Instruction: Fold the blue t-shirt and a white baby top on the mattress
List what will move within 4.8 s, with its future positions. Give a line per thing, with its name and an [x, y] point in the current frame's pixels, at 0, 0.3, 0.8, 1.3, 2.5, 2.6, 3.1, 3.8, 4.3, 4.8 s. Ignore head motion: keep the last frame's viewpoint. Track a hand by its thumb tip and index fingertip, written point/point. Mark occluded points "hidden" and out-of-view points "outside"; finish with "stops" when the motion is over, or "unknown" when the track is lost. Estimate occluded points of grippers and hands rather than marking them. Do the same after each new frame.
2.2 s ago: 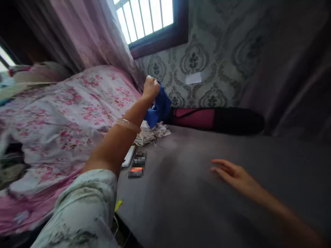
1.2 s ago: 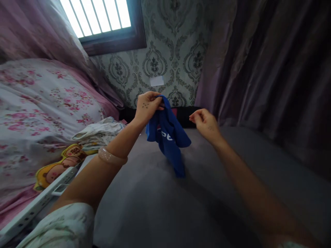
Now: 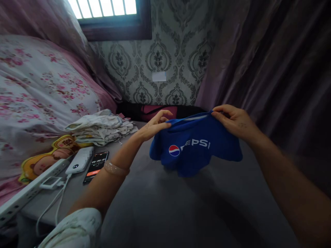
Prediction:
blue Pepsi t-shirt: [192, 145] [194, 144] [192, 144] [190, 102] [205, 138] [201, 138] [189, 127] [219, 120] [178, 192] [174, 189]
left hand: [171, 124]/[173, 116] [168, 130]/[174, 124] [168, 127]/[169, 125] [165, 75]/[164, 70] [172, 99]/[168, 101] [175, 93]/[173, 96] [170, 90]/[167, 92] [157, 64]/[158, 59] [163, 137]/[162, 138] [164, 139]/[164, 140]
right hand: [213, 113]/[209, 112] [216, 114]/[213, 111] [209, 113]/[206, 113] [226, 70]/[219, 72] [224, 98]/[222, 104] [225, 94]/[218, 99] [212, 89]/[212, 93] [280, 76]/[259, 69] [201, 139]/[197, 139] [191, 144]/[190, 144]

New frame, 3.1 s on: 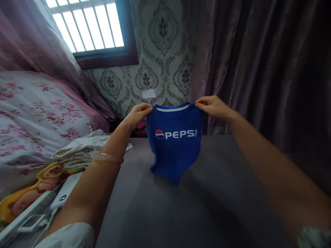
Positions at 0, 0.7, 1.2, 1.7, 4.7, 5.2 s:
blue Pepsi t-shirt: [174, 141] hidden [175, 207] [173, 199] [172, 187] [172, 184]
left hand: [156, 108]/[153, 109] [134, 95]/[136, 89] [156, 151]/[156, 152] [158, 152]/[159, 153] [141, 155]/[138, 155] [166, 154]/[162, 149]
right hand: [193, 104]/[193, 107] [232, 96]/[220, 89] [192, 149]/[190, 149] [186, 154]/[185, 154] [206, 154]/[207, 156] [176, 154]/[179, 149]

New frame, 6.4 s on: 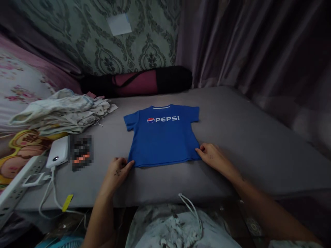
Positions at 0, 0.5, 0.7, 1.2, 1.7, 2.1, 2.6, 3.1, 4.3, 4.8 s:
left hand: [134, 160]/[127, 166] [131, 164]/[134, 160] [131, 168]/[133, 163] [166, 137]/[165, 129] [146, 151]/[143, 141] [144, 135]/[145, 136] [179, 113]/[177, 109] [184, 111]/[182, 110] [183, 101]/[182, 103] [173, 109]/[167, 107]
right hand: [197, 149]/[201, 154] [203, 151]/[198, 149] [205, 152]/[203, 152] [167, 132]/[169, 124] [190, 152]/[187, 141] [202, 156]/[197, 150] [194, 157]/[193, 145] [196, 156]/[194, 144] [199, 150]/[198, 149] [190, 159]/[181, 153]

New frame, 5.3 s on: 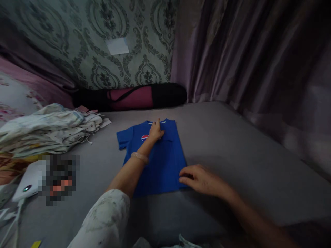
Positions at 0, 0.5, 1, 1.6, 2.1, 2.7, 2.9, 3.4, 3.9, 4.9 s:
left hand: [164, 131]/[160, 119] [188, 178]/[187, 164] [191, 184]/[190, 167] [188, 179]/[185, 164] [173, 165]/[174, 159] [168, 163]/[170, 158] [169, 164]/[170, 159] [169, 164]/[171, 160] [171, 165]/[173, 160] [166, 164]/[170, 162]
right hand: [180, 179]/[179, 179] [168, 135]/[170, 128] [163, 126]/[168, 120] [164, 135]/[167, 128] [158, 130]/[161, 129] [164, 128]/[165, 127] [168, 127]/[167, 128] unknown

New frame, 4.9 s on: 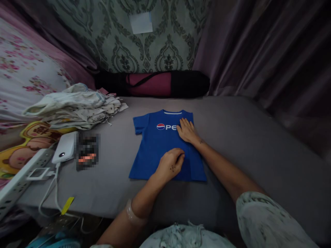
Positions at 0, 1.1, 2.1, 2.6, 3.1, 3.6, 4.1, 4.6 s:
blue Pepsi t-shirt: [168, 145] [168, 145] [168, 145] [174, 146] [177, 148] [175, 147] [173, 146] [173, 146]
left hand: [182, 156]/[186, 154] [134, 162]/[135, 158] [138, 161]/[137, 159] [151, 160]/[153, 157] [158, 164]/[161, 161] [160, 167]/[161, 166] [164, 166]/[160, 152] [165, 171]/[163, 156]
right hand: [178, 126]/[181, 120] [174, 148]/[176, 144] [139, 118]/[139, 120] [160, 113]/[158, 112] [163, 119]/[166, 116] [170, 124]/[169, 118] [150, 121]/[155, 115] [148, 121]/[154, 115]

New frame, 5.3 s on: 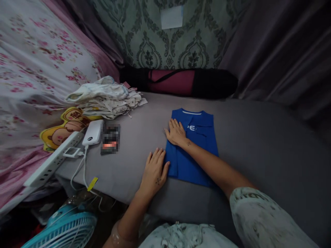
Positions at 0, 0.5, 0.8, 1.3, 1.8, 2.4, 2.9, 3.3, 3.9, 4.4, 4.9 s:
blue Pepsi t-shirt: [191, 146] [191, 146] [191, 146] [191, 146] [191, 146] [193, 146] [194, 137] stops
left hand: [168, 164]/[168, 152] [155, 161]/[159, 151] [152, 159]/[156, 151] [179, 161]/[175, 147] [180, 181]/[177, 160] [164, 171]/[174, 166] [168, 153]/[172, 152] [173, 144]/[170, 148] [176, 146]/[178, 140] [187, 154]/[186, 141] [184, 153]/[180, 139]
right hand: [165, 129]/[170, 121] [160, 148]/[166, 136] [158, 174]/[161, 156] [199, 161]/[205, 149] [207, 187]/[210, 165] [224, 186]/[209, 173] [221, 165]/[213, 162] [214, 153]/[213, 154] [209, 156]/[206, 145] [194, 164]/[188, 151] [201, 162]/[197, 147]

